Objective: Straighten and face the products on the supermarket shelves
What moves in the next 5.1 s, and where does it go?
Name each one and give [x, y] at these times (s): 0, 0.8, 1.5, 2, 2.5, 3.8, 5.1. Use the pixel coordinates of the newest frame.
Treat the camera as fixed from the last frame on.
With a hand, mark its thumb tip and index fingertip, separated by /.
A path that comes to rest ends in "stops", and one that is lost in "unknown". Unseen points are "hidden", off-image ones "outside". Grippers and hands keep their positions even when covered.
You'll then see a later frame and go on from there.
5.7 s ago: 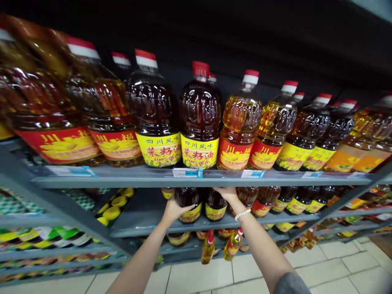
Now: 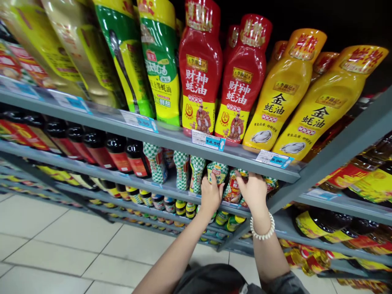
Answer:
green checkered squeeze bottle with red and blue label: [155, 163] [155, 163] [155, 163] [156, 154] [154, 156] [147, 156] [156, 164]
green checkered squeeze bottle with red and blue label: [181, 170] [181, 166] [178, 165] [178, 169] [171, 169] [159, 160] [155, 163]
green checkered squeeze bottle with yellow label: [197, 174] [197, 174] [197, 174] [197, 173] [196, 177] [186, 173] [173, 169]
left hand: [222, 183]/[212, 172] [189, 160]/[178, 148] [182, 163]/[169, 146] [176, 156]/[175, 152] [176, 155]/[168, 154] [158, 160]/[157, 145] unknown
right hand: [238, 172]/[246, 170] [294, 203]/[296, 198] [271, 207]/[274, 204] [177, 172]/[199, 158] [188, 154]/[199, 153] [183, 147]/[193, 140] [165, 155]/[178, 151]

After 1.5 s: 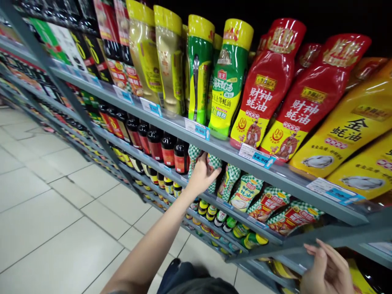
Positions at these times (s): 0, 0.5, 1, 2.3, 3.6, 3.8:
green checkered squeeze bottle with red and blue label: [213, 170] [213, 174] [207, 173] [202, 164] [197, 166] [194, 163]
green checkered squeeze bottle with yellow label: [228, 182] [229, 181] [226, 184] [220, 180] [211, 174] [205, 171]
left hand: [219, 169]/[210, 151] [215, 162]/[213, 157] [215, 161]/[207, 158] [201, 164]/[203, 150] unknown
right hand: [317, 246]/[320, 244] [217, 180]/[238, 170] [226, 162]/[235, 162] [223, 155]/[232, 149] [206, 160]/[217, 158] [212, 171]/[218, 165]

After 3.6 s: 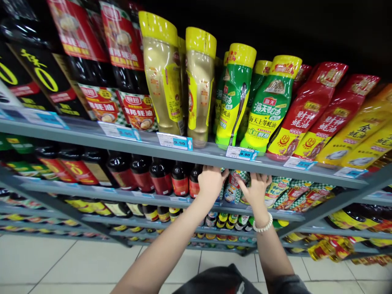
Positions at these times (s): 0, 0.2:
right hand: [238, 177]/[247, 172] [258, 188]/[263, 180]

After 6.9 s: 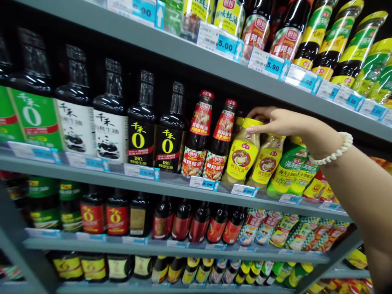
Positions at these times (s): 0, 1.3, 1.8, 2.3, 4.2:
right hand: [246, 130]/[246, 122] [247, 151]/[255, 121] outside outside [284, 259]/[284, 254]

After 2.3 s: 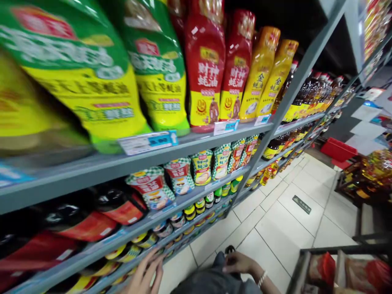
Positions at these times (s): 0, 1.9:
left hand: [164, 266]/[169, 255] [236, 237]/[237, 242]
right hand: [223, 273]/[231, 270] [221, 185]/[223, 180]

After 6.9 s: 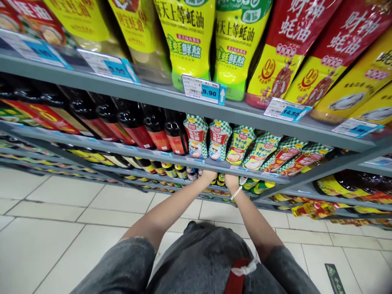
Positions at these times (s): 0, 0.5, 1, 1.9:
right hand: [226, 172]/[226, 165] [227, 172]/[226, 168] [228, 172]/[226, 168] [200, 165]/[206, 161]

